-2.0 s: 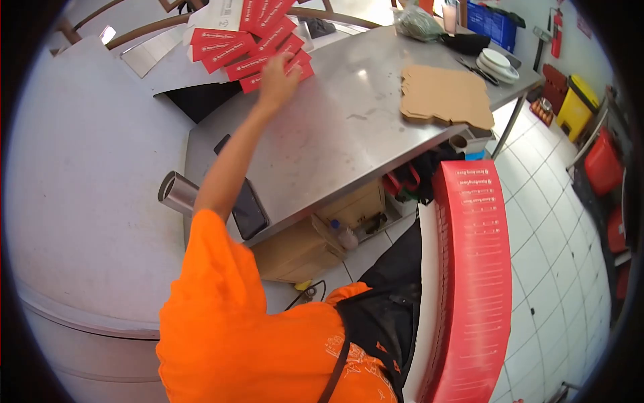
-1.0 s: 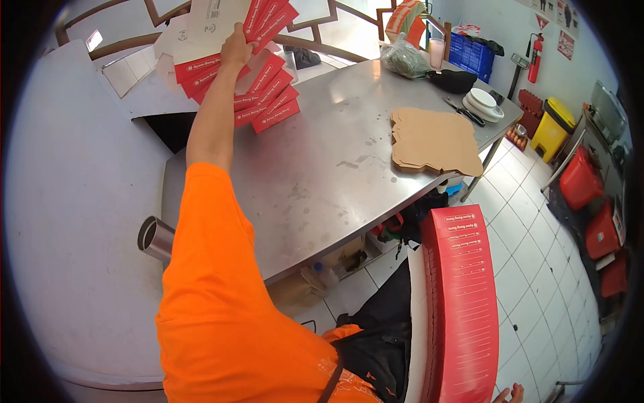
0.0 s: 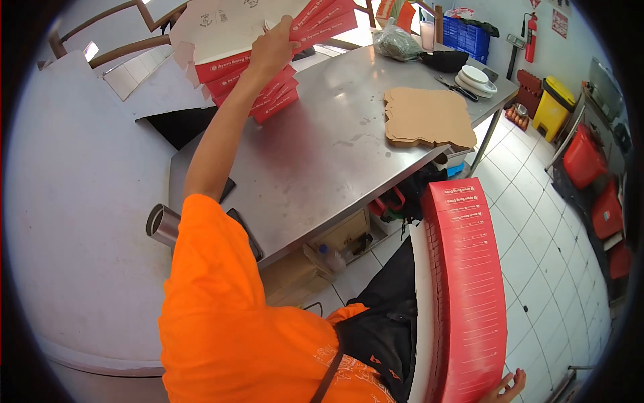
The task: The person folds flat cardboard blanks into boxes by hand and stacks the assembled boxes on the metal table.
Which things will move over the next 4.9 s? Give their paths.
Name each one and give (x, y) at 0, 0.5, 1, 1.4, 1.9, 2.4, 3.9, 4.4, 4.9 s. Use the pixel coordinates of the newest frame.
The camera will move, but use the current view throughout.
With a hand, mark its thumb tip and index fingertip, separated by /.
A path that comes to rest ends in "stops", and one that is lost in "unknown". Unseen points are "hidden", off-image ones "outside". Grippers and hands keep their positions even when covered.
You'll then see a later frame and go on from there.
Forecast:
long nested stack of red boxes: (463, 290) (462, 294) (463, 291) (462, 293) (463, 295) (464, 294) (444, 284) (444, 284) (479, 302)
small stack of open red boxes: (226, 45) (258, 85) (246, 104) (271, 134) (319, 150) (326, 143) (304, 132) (298, 127) (309, 125)
red box with white lid: (307, 12) (358, 38) (326, 56) (370, 100) (381, 54) (400, 48) (394, 87) (415, 89) (561, 133)
red box with white lid: (320, 20) (373, 66) (339, 79) (359, 74) (395, 68) (412, 64) (401, 123) (428, 110) (428, 110)
red box with white lid: (328, 30) (376, 77) (343, 86) (365, 85) (402, 85) (415, 88) (401, 139) (425, 137) (425, 137)
left hand: (299, 42)/(288, 29) (340, 82)/(336, 66) (315, 96)/(318, 89) (345, 145)/(350, 137) (371, 92)/(367, 75) (385, 75)/(378, 68) (358, 131)/(344, 101) (348, 104)/(335, 84) (473, 236)/(477, 223)
right hand: (512, 373)/(521, 369) (510, 374)/(518, 371) (510, 373)/(516, 370) (507, 373)/(514, 369) (505, 376)/(511, 371) (504, 375)/(509, 370) (398, 131)/(397, 111) (427, 117)/(423, 116) (566, 144)/(566, 131)

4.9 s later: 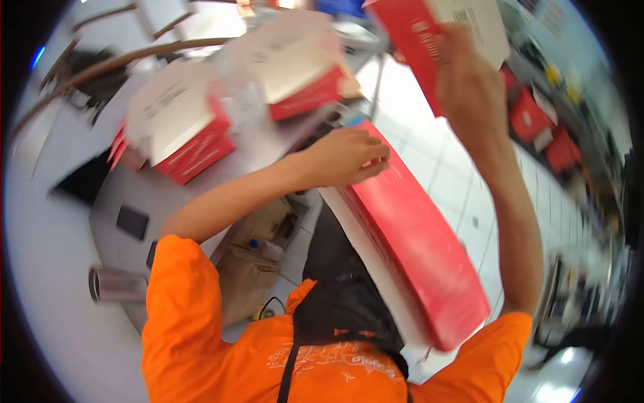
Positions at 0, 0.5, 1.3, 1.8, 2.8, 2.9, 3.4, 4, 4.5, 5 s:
long nested stack of red boxes: (413, 232) (434, 263) (444, 291) (444, 296) (405, 235) (406, 235) (432, 282) (445, 308) (443, 293) (448, 288)
red box with white lid: (438, 45) (494, 369) (468, 353) (458, 349) (465, 345) (464, 348) (454, 348) (449, 342) (447, 341) (453, 346)
left hand: (380, 173)/(381, 160) (465, 321)/(486, 303) (474, 332)/(488, 315) (477, 332)/(488, 314) (476, 330)/(482, 317) (476, 330)/(482, 318) (479, 326)/(485, 313) (479, 324)/(483, 312) (480, 324)/(482, 313) (483, 317)/(484, 311)
right hand: (445, 53)/(442, 41) (504, 349)/(509, 349) (478, 342)/(475, 333) (428, 364)/(434, 362) (421, 351)/(426, 350) (420, 355)/(425, 354) (425, 364)/(432, 354) (419, 359)/(424, 353) (413, 360)/(417, 349) (473, 326)/(474, 320)

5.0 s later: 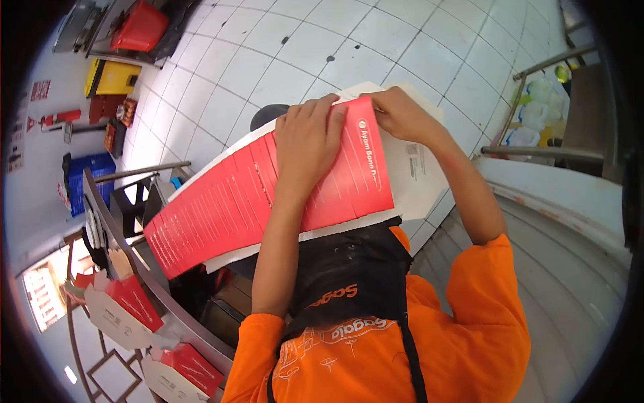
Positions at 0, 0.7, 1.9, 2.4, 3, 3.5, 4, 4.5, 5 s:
long nested stack of red boxes: (274, 186) (262, 192) (247, 204) (229, 221) (214, 237) (223, 202) (232, 214) (242, 195) (246, 185)
red box with white lid: (121, 307) (121, 307) (121, 307) (121, 307) (121, 307) (121, 307) (128, 310) (99, 84) (419, 89)
left hand: (340, 108)/(336, 99) (340, 110)/(336, 105) (227, 172)/(207, 163) (295, 203)/(261, 179) (301, 240)/(286, 216) (210, 177)/(201, 170) (214, 194)/(200, 189) (304, 147)/(269, 114) (349, 133)/(326, 87)
right hand: (366, 112)/(357, 106) (340, 122)/(335, 94) (337, 98)/(331, 85) (171, 285)/(158, 278) (283, 399)/(261, 393) (272, 396)/(252, 391) (123, 298)/(124, 305) (137, 89)/(116, 90) (392, 68)/(384, 43)

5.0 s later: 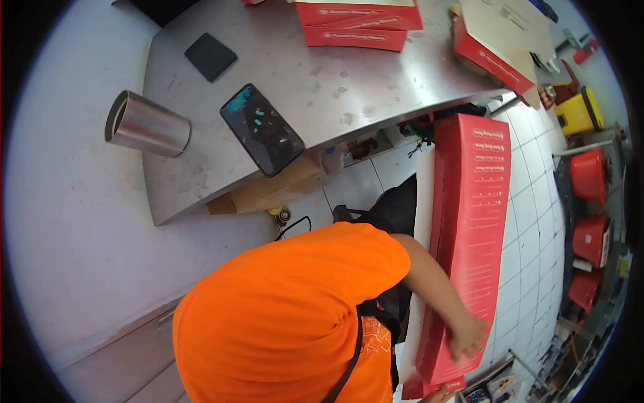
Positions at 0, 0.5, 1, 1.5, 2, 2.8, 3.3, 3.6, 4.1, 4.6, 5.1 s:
long nested stack of red boxes: (468, 247) (465, 312) (467, 343) (466, 341) (461, 341) (461, 343) (467, 341) (468, 324) (469, 311) (467, 315) (465, 317)
red box with white lid: (438, 388) outside (439, 391) (440, 390) (443, 389) (437, 366) (440, 381) (434, 376) (435, 378) (437, 373) (436, 372)
left hand: (453, 363)/(473, 359) (470, 371)/(476, 358) (472, 376)/(473, 367) (476, 375)/(473, 367) (467, 377)/(474, 364) (464, 376)/(473, 362) (473, 372)/(473, 364) stops
right hand: (452, 378)/(461, 377) (441, 402)/(447, 399) (449, 387)/(452, 382) (447, 386)/(449, 383) (447, 388)/(454, 380) (407, 370)/(411, 371) (450, 384)/(457, 381) (459, 368)/(458, 367) (459, 365)/(458, 366) (463, 356)/(469, 355) (464, 356)/(469, 353)

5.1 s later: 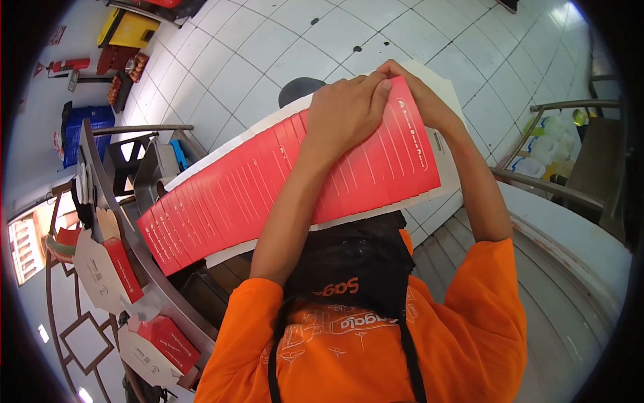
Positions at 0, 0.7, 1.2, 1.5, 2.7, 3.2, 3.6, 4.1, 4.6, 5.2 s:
long nested stack of red boxes: (297, 176) (296, 191) (276, 197) (281, 194) (305, 202) (301, 199) (292, 194) (298, 176) (292, 180) (276, 185)
red box with white lid: (425, 131) (423, 140) (413, 121) (418, 117) (433, 130) (426, 130) (424, 142) (427, 148) (430, 141) hidden
left hand: (386, 83)/(380, 83) (390, 134)/(387, 93) (395, 156)/(370, 107) (396, 153)/(385, 110) (397, 149)/(392, 105) (395, 143)/(387, 103) (394, 133)/(384, 96) (394, 123)/(386, 88) (403, 178)/(388, 110) (418, 215)/(402, 151)
right hand: (379, 93)/(375, 80) (401, 122)/(399, 104) (393, 130)/(398, 108) (397, 125)/(402, 104) (428, 122)/(421, 106) (401, 102)/(388, 82) (380, 103)/(363, 89) (398, 100)/(394, 92) (444, 132)/(430, 114) (428, 113)/(411, 93)

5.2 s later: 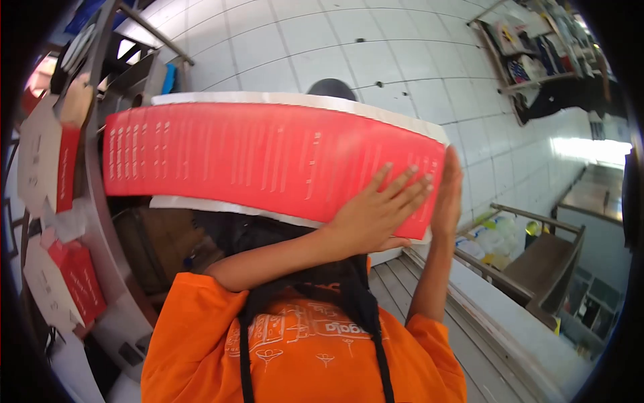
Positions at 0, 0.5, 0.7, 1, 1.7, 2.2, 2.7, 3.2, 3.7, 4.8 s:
long nested stack of red boxes: (272, 161) (250, 149) (260, 145) (254, 147) (286, 152) (293, 151) (287, 152) (289, 152) (291, 156) (280, 162)
red box with white lid: (50, 163) (50, 163) (50, 163) (42, 161) (480, 193) (460, 191) (455, 189) (445, 183) (434, 182) (432, 202)
left hand: (413, 244)/(427, 189) (386, 220)/(388, 151) (102, 158)/(71, 136) (51, 184)/(45, 177) (445, 140)/(449, 115) (443, 131)/(437, 129) (446, 131)/(438, 130) (445, 147)/(433, 129) (442, 159)/(433, 128) (442, 152)/(419, 126)
right hand: (455, 172)/(443, 150) (444, 118)/(434, 104) (452, 100)/(440, 88) (443, 86)/(439, 69) (461, 167)/(455, 159) (440, 173)/(425, 183) (439, 180)/(429, 195) (432, 229)/(433, 208) (419, 223)/(425, 222) (421, 219)/(429, 212)

